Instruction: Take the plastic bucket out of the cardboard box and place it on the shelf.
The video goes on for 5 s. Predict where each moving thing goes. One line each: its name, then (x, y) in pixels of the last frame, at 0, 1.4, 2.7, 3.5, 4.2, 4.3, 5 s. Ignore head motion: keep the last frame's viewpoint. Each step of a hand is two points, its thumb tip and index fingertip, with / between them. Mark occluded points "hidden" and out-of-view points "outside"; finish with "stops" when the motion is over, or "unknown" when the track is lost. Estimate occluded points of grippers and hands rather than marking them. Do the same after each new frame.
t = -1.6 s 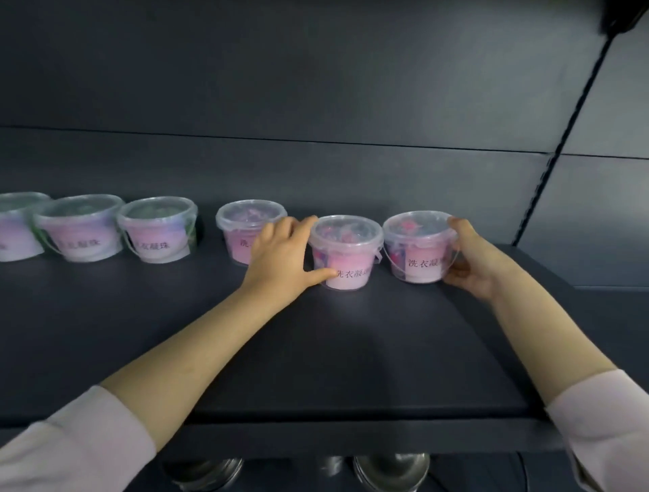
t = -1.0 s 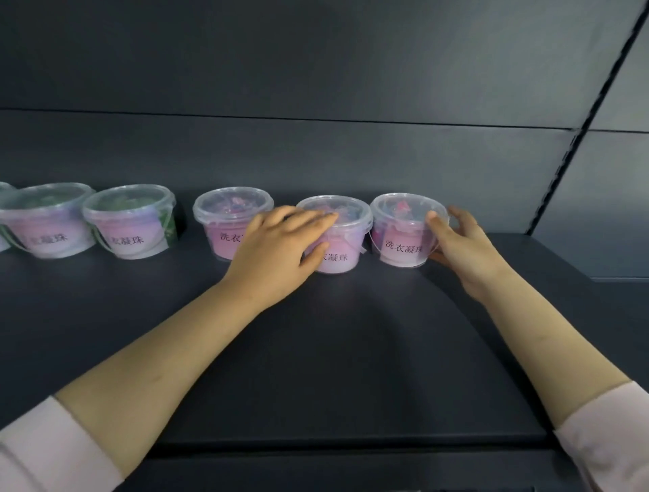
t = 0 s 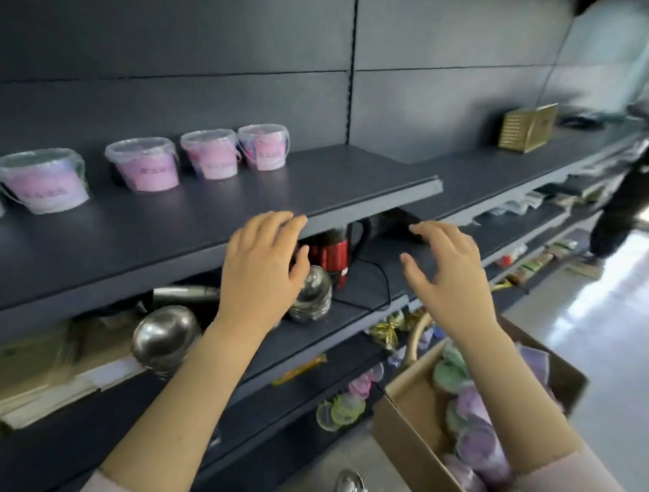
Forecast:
clear bucket of pink and blue pods: hidden (489, 389) (469, 337) (226, 177) (257, 163) (261, 161) (232, 159)
clear bucket of pink and blue pods: hidden (526, 409) (512, 344) (314, 178) (322, 158) (321, 158) (306, 146)
left hand: (300, 249)/(298, 220) (476, 377)/(465, 367) (464, 343)/(426, 322) (232, 181)/(190, 150) (262, 174)/(230, 159) (266, 171)/(234, 158) (221, 156)/(193, 152)
right hand: (406, 256)/(412, 230) (535, 418)/(551, 419) (539, 336)/(539, 325) (329, 165)/(326, 146) (341, 146)/(337, 134) (329, 144)/(329, 134) (318, 132)/(314, 122)

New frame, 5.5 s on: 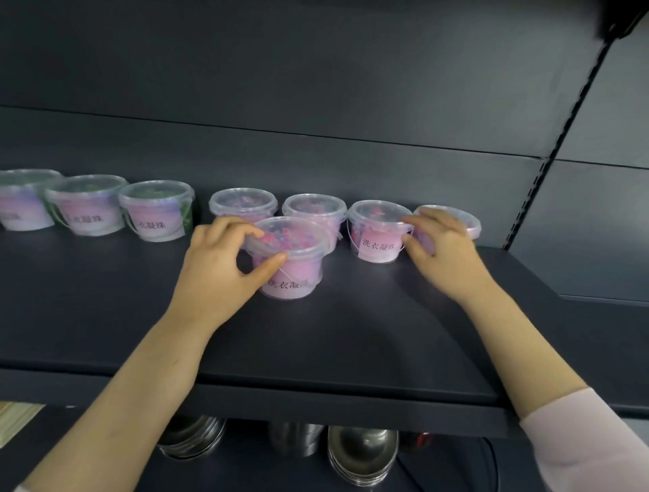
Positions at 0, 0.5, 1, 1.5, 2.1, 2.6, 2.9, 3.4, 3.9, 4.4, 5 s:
clear bucket of pink and blue pods: (290, 257) (278, 251) (266, 249) stops
clear bucket of green pods: hidden hidden hidden outside outside outside outside outside outside outside (15, 247)
clear bucket of pink and blue pods: hidden hidden hidden outside outside outside outside outside outside (23, 302) (93, 265)
left hand: (283, 258)/(261, 236) (270, 249)/(261, 226) (359, 423)/(365, 370) outside outside outside outside outside outside outside outside
right hand: (407, 238)/(403, 220) (317, 277)/(315, 244) outside outside outside outside outside outside outside (19, 263)/(34, 265) (102, 232)/(112, 221)

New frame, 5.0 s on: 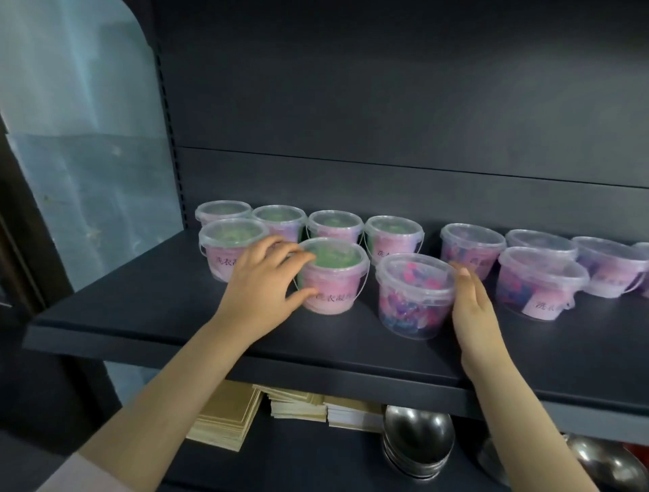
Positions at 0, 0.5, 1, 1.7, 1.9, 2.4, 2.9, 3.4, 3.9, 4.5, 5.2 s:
clear bucket of green pods: (332, 275) (316, 262) (298, 250) (295, 256) stops
clear bucket of pink and blue pods: (416, 294) (413, 294) (428, 302) (646, 325) (633, 308) (624, 296) (617, 293) stops
left hand: (313, 290)/(308, 255) (305, 265)/(311, 250) (320, 276)/(328, 253) (590, 302)/(591, 276) (588, 288)/(580, 267) (559, 290)/(562, 276) (562, 290)/(564, 276) (625, 298)/(619, 272) outside outside outside
right hand: (461, 268)/(443, 257) (430, 274)/(439, 255) (440, 307)/(446, 287) outside outside (642, 285)/(634, 271) (641, 293)/(634, 280) outside outside outside outside

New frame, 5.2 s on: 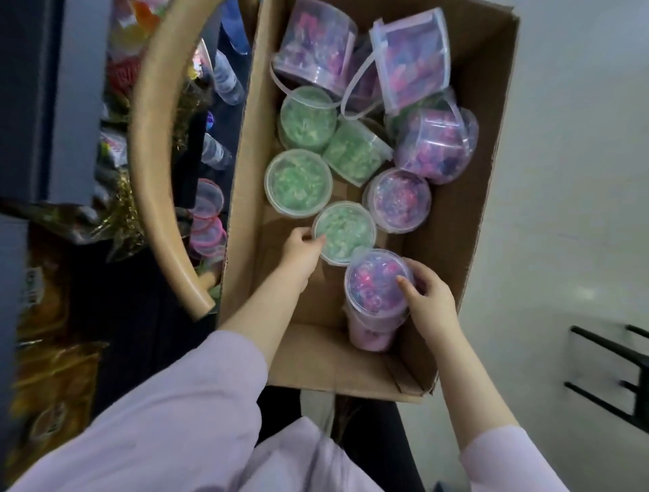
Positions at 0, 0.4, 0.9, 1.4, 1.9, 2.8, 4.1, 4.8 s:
clear bucket of green pods: (344, 233) (324, 242) hidden hidden hidden hidden hidden hidden
clear bucket of pink and blue pods: (378, 287) (404, 257) hidden hidden hidden hidden hidden hidden
left hand: (326, 235)/(315, 232) (295, 256)/(292, 257) unknown
right hand: (398, 277)/(400, 260) (436, 258)/(431, 244) unknown

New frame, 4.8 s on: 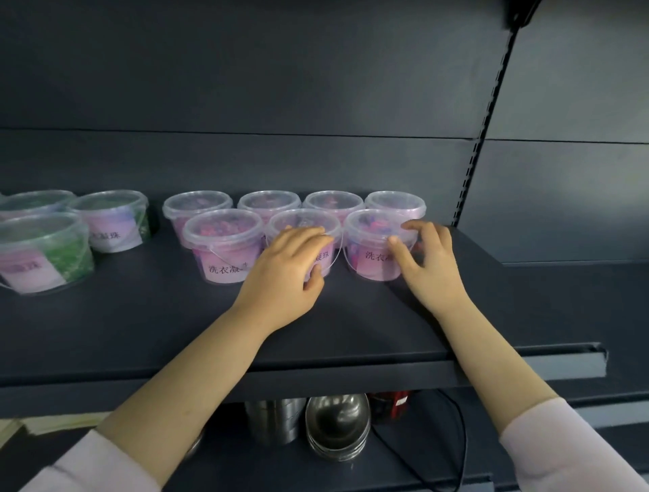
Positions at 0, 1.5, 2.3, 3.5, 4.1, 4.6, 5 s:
clear bucket of green pods: hidden outside outside outside outside outside (156, 436)
left hand: (312, 268)/(325, 238) outside outside outside outside outside outside
right hand: (388, 244)/(401, 227) outside outside outside outside outside (164, 442)/(153, 438)

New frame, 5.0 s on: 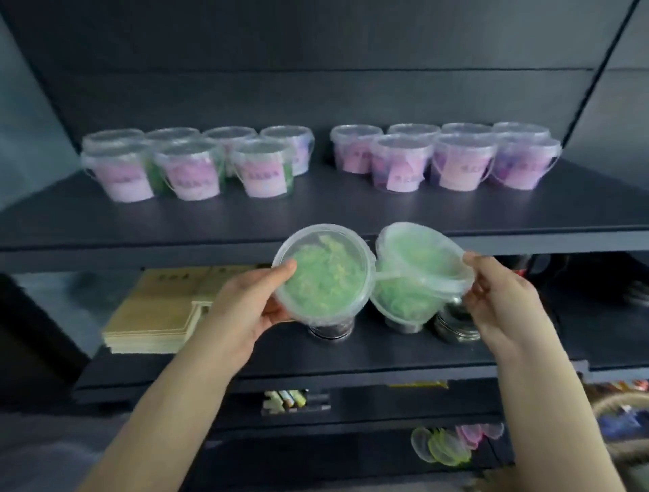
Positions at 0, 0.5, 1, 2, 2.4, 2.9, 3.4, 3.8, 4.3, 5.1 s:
clear bucket of green pods: (323, 275) (240, 201) (249, 190) (244, 181) (246, 179) (205, 191) outside outside outside outside
clear bucket of green pods: (418, 274) (342, 197) (335, 194) (339, 177) (335, 168) (336, 161) stops
left hand: (295, 262)/(297, 272) (211, 170)/(213, 185) (240, 176)/(251, 174) (249, 179)/(234, 173) (248, 179)/(235, 172) (211, 201)/(193, 182) (21, 209)/(11, 187) (3, 198)/outside (9, 199)/(10, 175) (62, 172)/(43, 135)
right hand: (463, 257)/(458, 253) (374, 172)/(371, 166) (362, 162)/(354, 155) (334, 169)/(332, 157) (337, 161)/(327, 148) (264, 164)/(251, 150) (124, 172)/(114, 145) (122, 178)/(119, 161) (125, 179)/(115, 161) (157, 153)/(159, 126)

